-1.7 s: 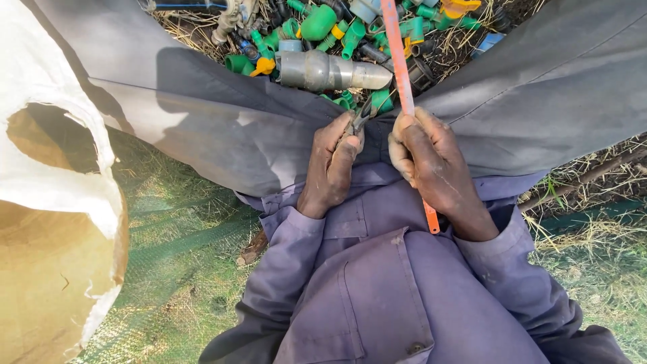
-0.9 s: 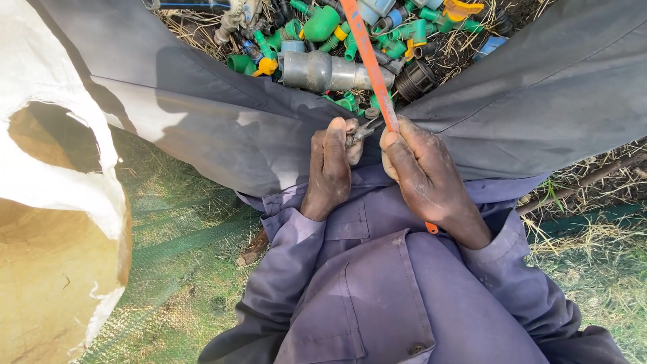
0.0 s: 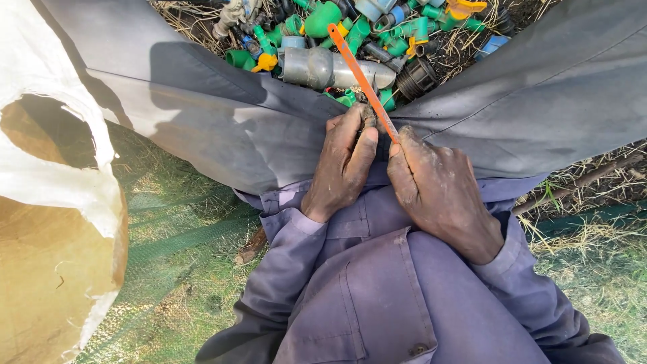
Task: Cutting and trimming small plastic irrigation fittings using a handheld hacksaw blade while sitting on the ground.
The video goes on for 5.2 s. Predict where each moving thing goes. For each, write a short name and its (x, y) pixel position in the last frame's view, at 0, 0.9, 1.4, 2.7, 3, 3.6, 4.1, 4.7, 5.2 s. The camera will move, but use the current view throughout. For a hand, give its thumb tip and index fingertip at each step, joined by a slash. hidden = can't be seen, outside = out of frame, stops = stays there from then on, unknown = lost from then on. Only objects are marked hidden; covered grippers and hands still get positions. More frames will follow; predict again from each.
orange hacksaw blade: (388, 126) (390, 134) (407, 149) (392, 133) (399, 136) (391, 94) (382, 94) (392, 101) (392, 141)
short black tube stub: (368, 114) (368, 114) (382, 124) (384, 116) (387, 118) hidden hidden (382, 142) (386, 150)
left hand: (376, 131)/(382, 121) (386, 147)/(376, 142) (390, 147)/(384, 143) (389, 151)/(377, 143) (388, 151)/(380, 142) (393, 145)/(380, 154) (366, 130)/(377, 156) (370, 126)/(381, 142) (374, 145)/(372, 143)
right hand: (393, 147)/(400, 165) (391, 154)/(400, 159) (410, 166)/(416, 146) (392, 145)/(400, 147) (393, 144)/(405, 156) (377, 108)/(399, 143) (381, 103)/(383, 139) (395, 112)/(389, 140) (404, 126)/(396, 167)

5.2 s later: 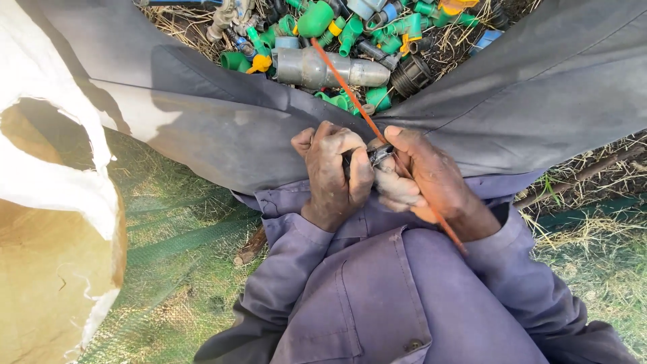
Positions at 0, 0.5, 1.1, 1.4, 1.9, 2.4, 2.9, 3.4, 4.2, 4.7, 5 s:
orange hacksaw blade: (386, 144) (389, 121) (415, 107) (439, 94) (415, 105) (398, 110) (417, 91) (407, 97) (437, 93) (436, 93) (457, 96)
black elbow fitting with tube: (356, 159) (362, 153) (362, 99) (358, 136) (380, 178) (388, 194) (382, 175) (372, 160) (367, 157) (355, 118) (387, 115)
short black tube stub: (380, 153) (382, 150) (388, 133) (405, 140) (398, 143) (395, 136) (392, 128) (382, 134) (412, 86) hidden hidden
left hand: (367, 149)/(365, 146) (364, 144)/(372, 138) (360, 125)/(377, 106) (353, 135)/(388, 132) (391, 166)/(408, 143) (399, 157)/(396, 138) (394, 160)/(396, 137) (376, 151)/(383, 145) (369, 135)/(379, 126) (335, 116)/(342, 102) (374, 133)/(378, 116)
right hand: (397, 128)/(391, 169) (407, 127)/(385, 155) (410, 128)/(410, 165) (424, 121)/(426, 158) (400, 124)/(416, 139) (388, 126)/(407, 143) (402, 104)/(410, 132) (383, 108)/(405, 141) (451, 55)/(419, 98) (394, 111)/(417, 121) (414, 119)/(445, 120)

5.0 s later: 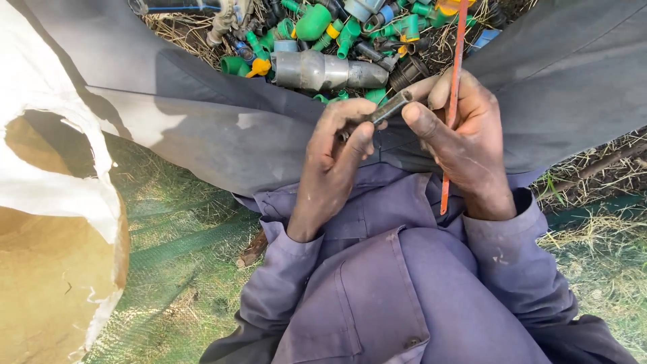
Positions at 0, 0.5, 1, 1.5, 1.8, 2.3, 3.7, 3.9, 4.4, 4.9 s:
orange hacksaw blade: (454, 91) (475, 85) (444, 99) (388, 145) (375, 138) (370, 138) (369, 129) (370, 128) (366, 122) (372, 133)
black elbow fitting with tube: (384, 111) (395, 113) (359, 104) (350, 95) (350, 87) (347, 89) (359, 95) stops
left hand: (371, 129)/(375, 112) (372, 133)/(408, 130) (364, 128)/(374, 108) (335, 117)/(360, 90) (345, 118)/(361, 95) (344, 126)/(363, 112) (365, 124)/(366, 118) (361, 125)/(366, 123) (366, 126)/(369, 118) (364, 126)/(368, 118)
right hand: (411, 115)/(443, 115) (423, 108)/(461, 115) (440, 107)/(421, 112) (393, 163)/(389, 180) (375, 147)/(388, 166) (374, 145)/(383, 158) (376, 148)/(386, 147) (378, 147)/(383, 142) (373, 141)/(381, 142) (378, 151)/(388, 150)

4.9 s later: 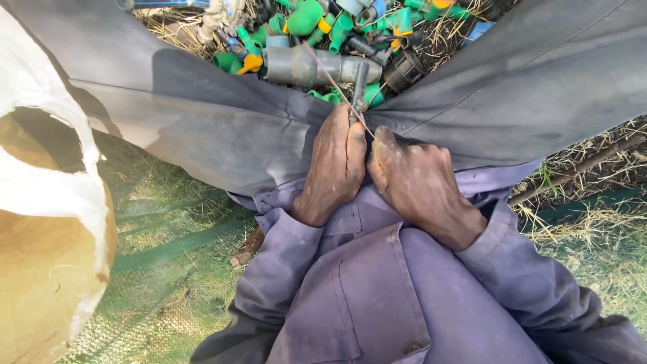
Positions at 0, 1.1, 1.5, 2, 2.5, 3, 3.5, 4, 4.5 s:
orange hacksaw blade: (370, 132) (382, 144) (368, 129) (372, 131) (380, 130) (380, 135) (380, 135) (384, 140) (377, 130)
black elbow fitting with tube: (358, 94) (357, 92) (359, 96) (362, 92) (373, 93) (368, 93) stops
left hand: (362, 125)/(366, 117) (359, 124)/(361, 105) (359, 128)/(363, 114) (371, 132)/(363, 98) (358, 130)/(376, 117) (360, 126)/(378, 108) (362, 124)/(378, 112) (367, 124)/(368, 118) (371, 127)/(366, 123)
right hand: (377, 150)/(386, 149) (387, 159)/(392, 149) (373, 142)/(379, 154) (379, 143)/(382, 172) (382, 141)/(390, 174) (384, 147)/(397, 160) (384, 150)/(398, 159) (388, 153)/(397, 152) (379, 147)/(391, 145)

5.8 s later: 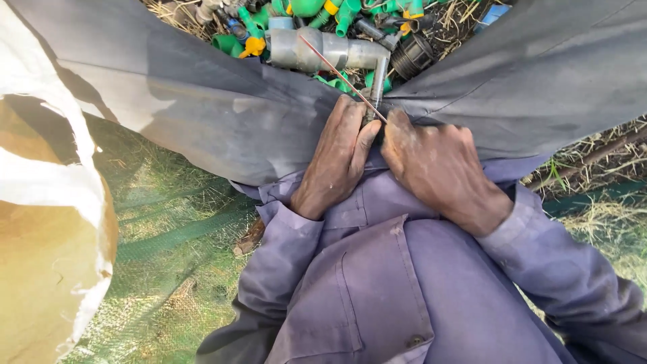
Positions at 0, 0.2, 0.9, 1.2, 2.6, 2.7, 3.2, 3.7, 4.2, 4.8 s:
orange hacksaw blade: (384, 120) (399, 137) (392, 132) (390, 135) (378, 124) (380, 121) (414, 95) (424, 69) stops
black elbow fitting with tube: (376, 91) (373, 93) (370, 93) (376, 98) (368, 86) (370, 82) (382, 93) (407, 121) stops
left hand: (376, 127)/(379, 109) (377, 124)/(376, 122) (376, 126)/(372, 130) (384, 128)/(381, 130) (374, 123)/(372, 119) (380, 122)/(383, 110) (382, 123)/(379, 111) (407, 154)/(401, 110) (413, 151)/(389, 133) (387, 138)/(401, 136)
right hand: (387, 141)/(402, 122) (400, 157)/(414, 138) (391, 146)/(404, 150) (394, 144)/(405, 164) (379, 138)/(389, 150) (385, 132)/(392, 151) (409, 111)/(424, 146) (405, 95)/(411, 98) (408, 94)/(409, 99) (402, 88)/(404, 100)

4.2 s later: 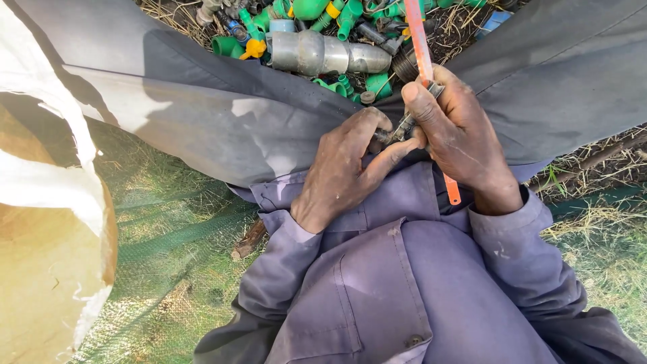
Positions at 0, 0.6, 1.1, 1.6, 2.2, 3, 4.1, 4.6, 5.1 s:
orange hacksaw blade: (425, 71) (421, 69) (414, 135) (409, 133) (407, 132) (411, 133) (424, 151) (491, 88) (453, 82)
black elbow fitting with tube: (406, 122) (404, 121) (394, 91) (388, 96) (380, 100) (377, 102) (400, 122) (422, 131) (421, 143)
left hand: (413, 151)/(389, 131) (387, 137)/(401, 135) (377, 124)/(400, 109) (396, 135)/(392, 131) (390, 134)/(372, 135) (391, 139)/(373, 132) (402, 161)/(389, 144) (413, 168)/(400, 148) (422, 166)/(409, 148)
right hand: (409, 93)/(409, 97) (403, 86)/(405, 98) (421, 153)/(426, 146) (417, 149)/(423, 141) (417, 146)/(428, 137) (425, 147)/(431, 135) (433, 168)/(442, 156) (471, 104)/(478, 130) (421, 118)/(438, 115)

